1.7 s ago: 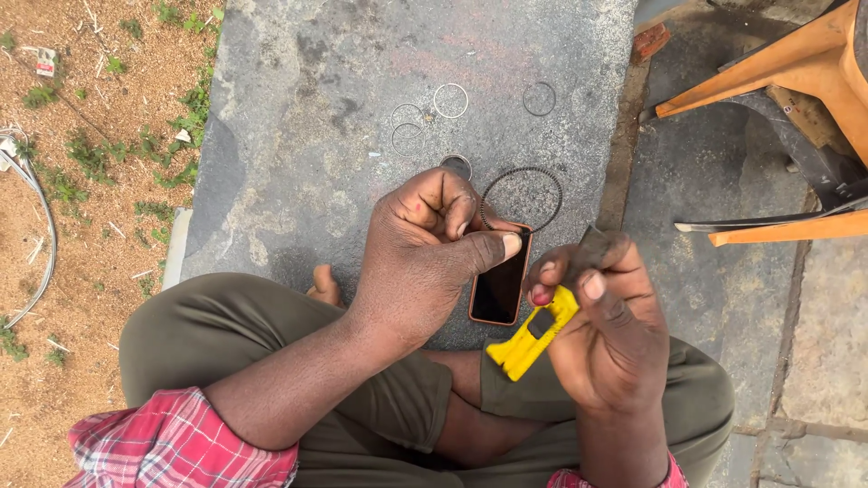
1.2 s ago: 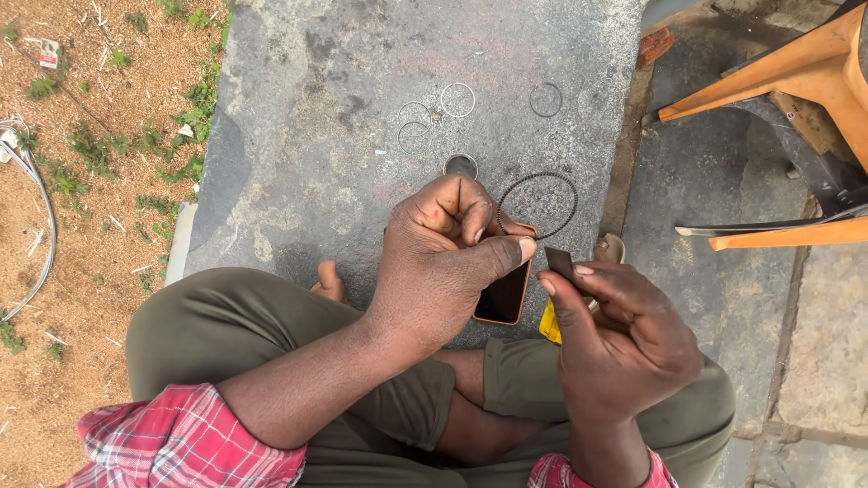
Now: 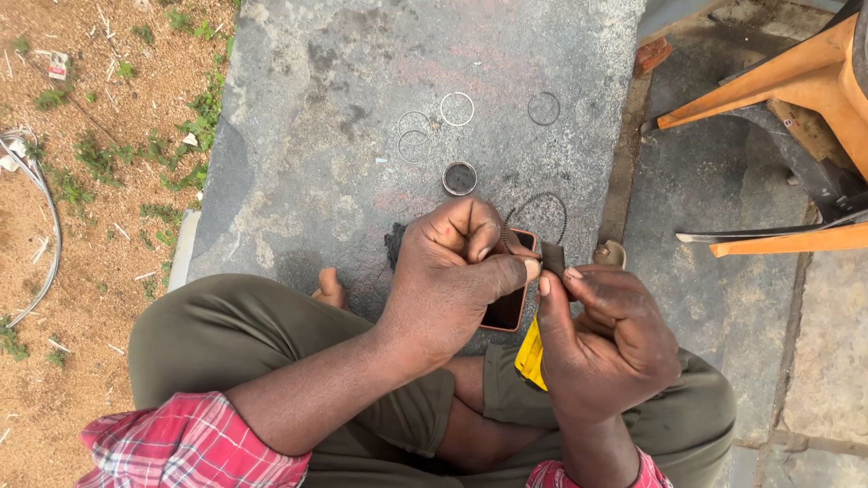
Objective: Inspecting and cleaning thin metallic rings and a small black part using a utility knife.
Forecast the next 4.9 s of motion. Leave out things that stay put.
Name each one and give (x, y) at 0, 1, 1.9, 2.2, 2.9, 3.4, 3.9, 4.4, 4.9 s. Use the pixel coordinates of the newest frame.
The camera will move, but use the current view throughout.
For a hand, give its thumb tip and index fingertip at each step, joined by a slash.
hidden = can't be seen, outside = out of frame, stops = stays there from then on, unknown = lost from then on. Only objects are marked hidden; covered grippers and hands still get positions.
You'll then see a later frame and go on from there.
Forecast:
yellow utility knife: (534, 339) (554, 278) (526, 334) (531, 337) (529, 347) (533, 338) (542, 336) (541, 364) (533, 371)
dark serrated metal ring: (534, 225) (537, 219) (512, 191) (514, 193) (530, 215) (529, 228) (537, 236) (528, 212) (541, 229)
left hand: (528, 263)/(476, 259) (522, 256)/(465, 254) (493, 234)/(448, 235) (500, 234)/(449, 235) (516, 250)/(463, 254) (519, 264)/(473, 264) (525, 272)/(475, 269) (511, 250)/(461, 248) (525, 266)/(468, 268)
right hand: (550, 274)/(575, 283) (546, 285)/(577, 298) (515, 290)/(526, 285) (528, 313)/(529, 296) (541, 282)/(565, 281) (547, 271)/(567, 273) (558, 272)/(578, 265) (553, 291)/(572, 291) (551, 290)/(567, 291)

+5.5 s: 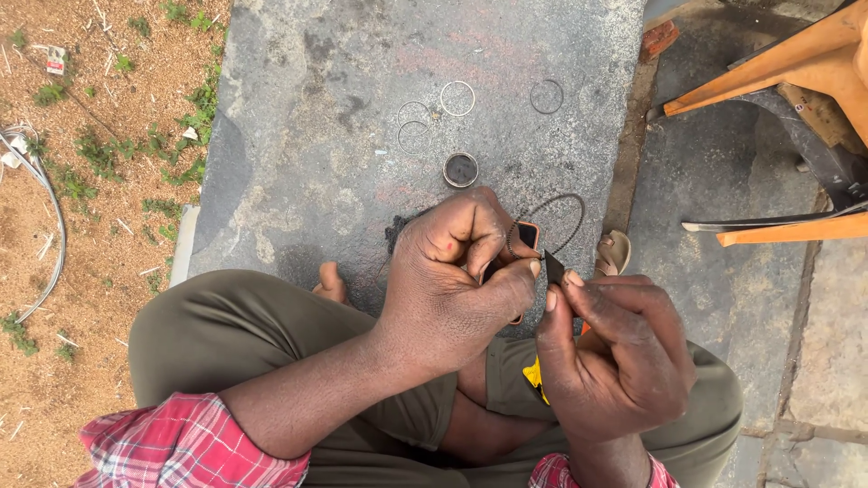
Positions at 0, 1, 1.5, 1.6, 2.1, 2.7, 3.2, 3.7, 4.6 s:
yellow utility knife: (536, 366) (536, 361) (534, 362) (535, 365) (542, 367) (568, 334) (584, 368) (556, 331) (531, 363)
dark serrated metal ring: (545, 228) (533, 210) (536, 221) (534, 220) (527, 204) (559, 238) (578, 254) (539, 220) (540, 221)
left hand: (529, 267)/(469, 267) (517, 252)/(460, 248) (519, 263)/(466, 257) (522, 262)/(466, 259) (510, 246)/(454, 242) (531, 272)/(482, 261) (551, 288)/(506, 259) (526, 259)/(481, 238) (530, 263)/(478, 250)
right hand: (558, 286)/(574, 287) (558, 288)/(575, 285) (555, 282)/(576, 285) (555, 286)/(573, 289) (560, 287)/(580, 287) (603, 262)/(602, 254) (587, 276)/(586, 267) (584, 273)/(636, 233) (553, 284)/(569, 285)

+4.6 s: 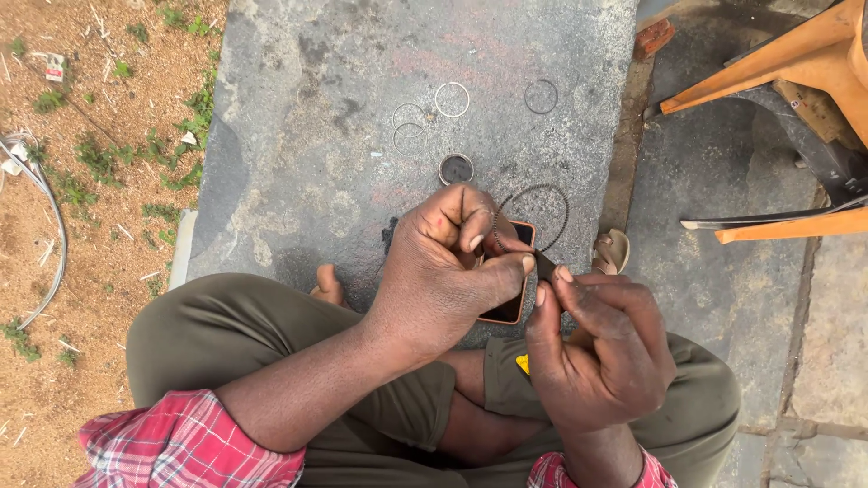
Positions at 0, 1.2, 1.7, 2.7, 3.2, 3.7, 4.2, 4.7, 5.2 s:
yellow utility knife: (525, 361) (544, 267) (556, 319) (523, 363) (527, 369) (525, 365) (535, 357) (528, 376) (569, 349)
dark serrated metal ring: (532, 220) (523, 210) (527, 214) (530, 232) (525, 216) (534, 237) (536, 244) (506, 198) (550, 243)
left hand: (522, 261)/(471, 249) (513, 248)/(460, 236) (519, 252)/(461, 244) (516, 270)/(463, 259) (513, 253)/(453, 247) (516, 271)/(462, 261) (522, 286)/(469, 269) (499, 242)/(435, 230) (529, 282)/(478, 263)
right hand: (546, 282)/(561, 282) (545, 282)/(562, 279) (544, 276)/(556, 273) (544, 276)/(558, 275) (549, 288)/(563, 290) (550, 281)/(562, 284) (557, 279)/(580, 274) (528, 287)/(545, 271) (582, 288)/(573, 265)

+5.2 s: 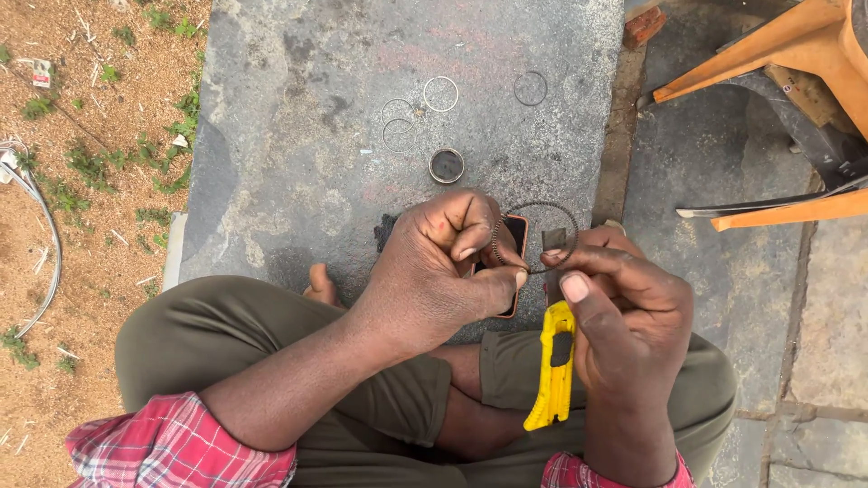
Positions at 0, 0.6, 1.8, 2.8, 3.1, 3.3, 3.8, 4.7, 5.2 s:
yellow utility knife: (557, 344) (553, 350) (538, 288) (533, 289) (540, 289) (532, 282) (525, 276) (546, 282) (527, 330)
dark serrated metal ring: (536, 237) (533, 230) (519, 233) (516, 240) (523, 245) (512, 230) (504, 211) (528, 242) (525, 244)
left hand: (515, 277)/(462, 259) (519, 267)/(465, 245) (510, 274)/(443, 265) (511, 281)/(444, 275) (518, 288)/(449, 280) (510, 273)/(442, 266) (496, 259)/(430, 249) (524, 283)/(451, 274) (522, 288)/(450, 276)
right hand: (569, 282)/(560, 259) (548, 275)/(552, 258) (536, 295)/(553, 300) (533, 302)/(549, 305) (543, 296)/(557, 296) (531, 292)/(546, 293) (526, 290)/(545, 287) (548, 287)/(566, 284) (550, 292)/(567, 284)

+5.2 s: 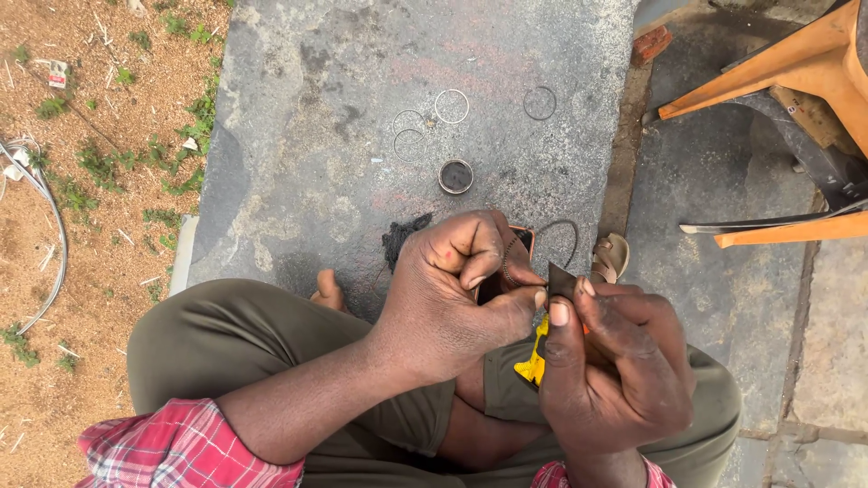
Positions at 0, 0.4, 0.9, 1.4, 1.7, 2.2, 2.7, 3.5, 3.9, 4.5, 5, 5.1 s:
yellow utility knife: (541, 338) (540, 337) (532, 355) (561, 297) (553, 298) (562, 298) (541, 339) (540, 343) (533, 360) (574, 350) (576, 376) (576, 378)
dark serrated metal ring: (542, 252) (537, 246) (529, 227) (530, 235) (531, 236) (542, 246) (548, 260) (539, 256) (528, 232) (571, 261) stops
left hand: (538, 295)/(468, 281) (533, 288)/(463, 274) (522, 276)/(455, 265) (521, 277)/(454, 263) (522, 278)/(456, 264) (532, 289)/(460, 275) (539, 306)/(465, 280) (541, 305)/(462, 282) (522, 283)/(455, 265) (548, 306)/(482, 277) (551, 293)/(491, 271) (548, 293)/(495, 270)
right hand: (564, 300)/(582, 293) (560, 301)/(575, 294) (551, 294)/(568, 291) (565, 307)/(583, 305) (559, 307)/(573, 304) (567, 303)/(583, 301) (563, 305)/(586, 298) (563, 299)/(583, 296) (555, 303)/(571, 303) (610, 299)/(606, 275) (599, 289)/(587, 282) (596, 288)/(583, 281)

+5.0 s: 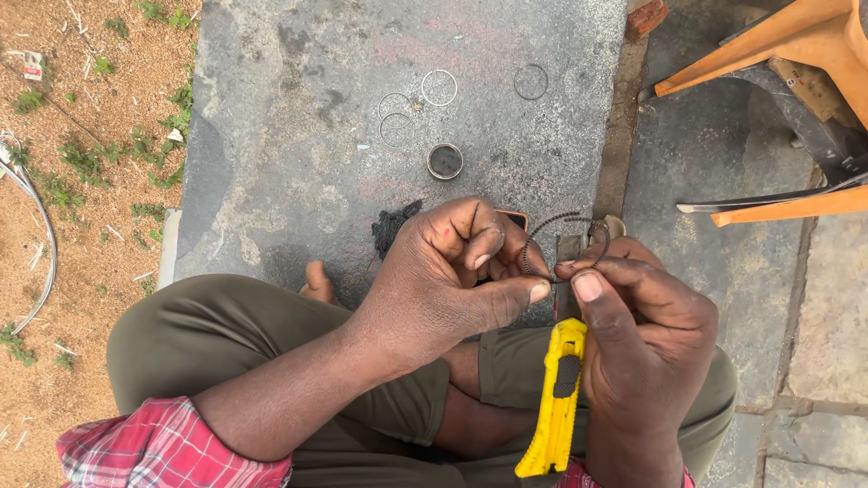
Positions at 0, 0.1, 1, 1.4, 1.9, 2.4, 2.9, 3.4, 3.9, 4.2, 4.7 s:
yellow utility knife: (563, 369) (564, 371) (540, 287) (533, 288) (532, 286) (520, 272) (537, 286) (532, 285) (538, 315) (531, 287) (529, 287)
dark serrated metal ring: (566, 248) (562, 249) (533, 226) (531, 241) (529, 241) (516, 222) (521, 227) (523, 234) (508, 220) (515, 227) (522, 236)
left hand: (535, 286)/(472, 264) (532, 285)/(476, 263) (513, 272)/(459, 259) (513, 283)/(456, 281) (513, 283)/(453, 278) (500, 268)/(446, 265) (506, 268)/(452, 265) (507, 273)/(450, 277) (497, 265)/(447, 265) (501, 270)/(451, 270) (506, 280)/(448, 281)
right hand: (585, 280)/(574, 273) (583, 278)/(570, 271) (536, 285)/(556, 288) (531, 291)/(549, 298) (536, 291)/(548, 295) (520, 277)/(532, 276) (537, 290)/(553, 293) (533, 289)/(545, 292) (526, 272)/(539, 280) (527, 292)/(543, 298) (528, 289)/(545, 296)

